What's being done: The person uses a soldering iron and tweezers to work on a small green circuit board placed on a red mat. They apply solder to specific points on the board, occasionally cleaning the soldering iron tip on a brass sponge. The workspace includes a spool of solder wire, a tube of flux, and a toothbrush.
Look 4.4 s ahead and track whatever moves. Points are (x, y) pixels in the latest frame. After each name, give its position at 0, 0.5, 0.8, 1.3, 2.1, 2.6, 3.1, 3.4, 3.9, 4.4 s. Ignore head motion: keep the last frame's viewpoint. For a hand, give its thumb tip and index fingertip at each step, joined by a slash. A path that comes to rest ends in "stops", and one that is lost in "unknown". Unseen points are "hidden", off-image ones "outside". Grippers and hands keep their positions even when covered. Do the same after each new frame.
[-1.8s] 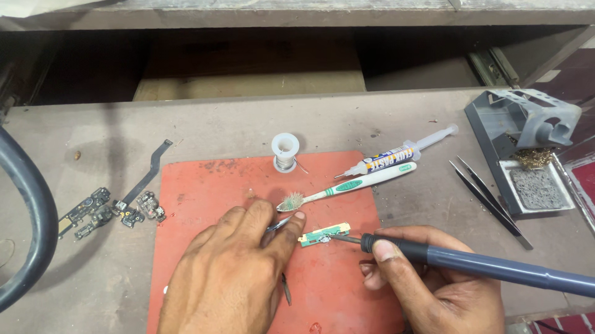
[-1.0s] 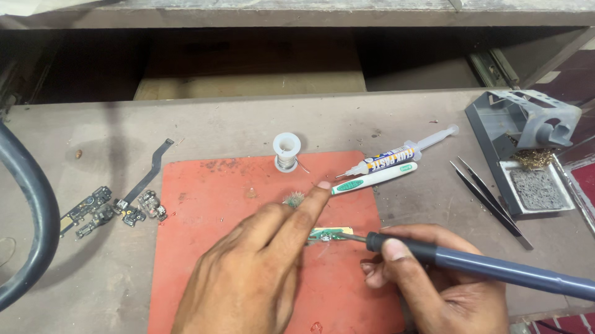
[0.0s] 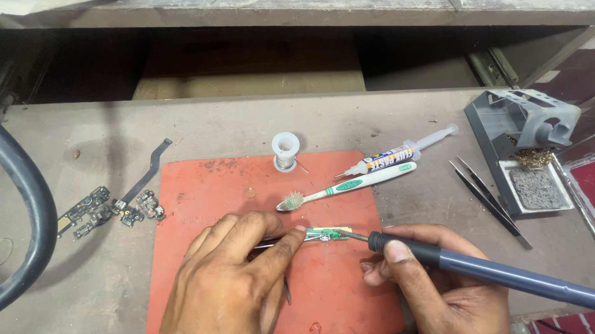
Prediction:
blue soldering iron: (482, 268) (480, 268) (452, 302) (457, 289) (461, 281) stops
metal tweezers: (268, 244) (268, 244) (271, 240) (271, 237) (271, 237) (277, 228) (301, 231) (301, 230) (282, 229) (285, 234)
left hand: (279, 267)/(298, 229) (279, 266)/(299, 235) (279, 263)/(301, 232) (280, 258)/(300, 228) (280, 259)/(302, 227) (285, 250)/(309, 211) (294, 243)/(296, 219) (303, 242)/(301, 212) (267, 242)/(271, 236) (270, 242)/(278, 233)
right hand: (396, 251)/(388, 236) (393, 250)/(387, 237) (375, 262)/(382, 245) (376, 257)/(380, 243) (376, 251)/(384, 242) stops

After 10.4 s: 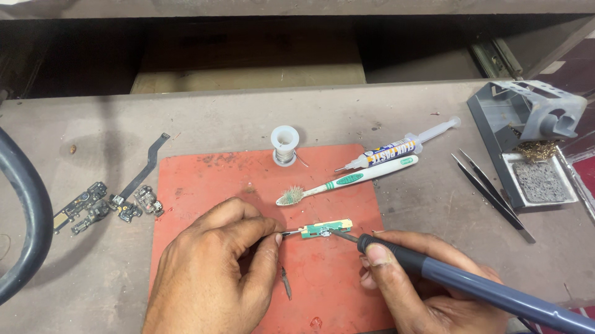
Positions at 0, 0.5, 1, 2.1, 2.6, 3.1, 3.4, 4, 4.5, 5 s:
blue soldering iron: (465, 282) (465, 284) (460, 287) (457, 287) (457, 289) (455, 287) (453, 287) (469, 284) stops
right hand: (375, 250)/(384, 241) (377, 253)/(379, 242) (370, 256)/(376, 245) (368, 259)/(374, 245) (368, 259)/(375, 246) (367, 258)/(374, 243) (365, 257)/(372, 242) (381, 253)/(380, 244) stops

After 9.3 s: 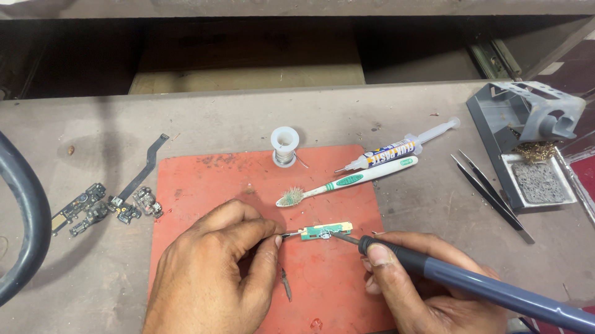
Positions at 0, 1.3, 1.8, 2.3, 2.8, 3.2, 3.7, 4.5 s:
blue soldering iron: (467, 281) (466, 282) (466, 282) (470, 277) (468, 272) (468, 276) (472, 277) (472, 262)
metal tweezers: (284, 235) (283, 235) (283, 234) (283, 236) (284, 236) (277, 232) (277, 245) (275, 202)
left hand: (270, 242)/(275, 234) (270, 241)/(274, 234) (271, 241)/(275, 233) (268, 244)/(274, 234) (268, 248)/(274, 236) (261, 245)/(265, 232) (270, 252)/(282, 220) (271, 220)/(274, 179)
right hand: (378, 249)/(380, 241) (377, 248)/(379, 241) (377, 249)/(380, 240) (382, 249)/(382, 238) (380, 246)/(382, 231) (380, 247)/(381, 234) (384, 247)/(385, 231) (391, 233)/(387, 211)

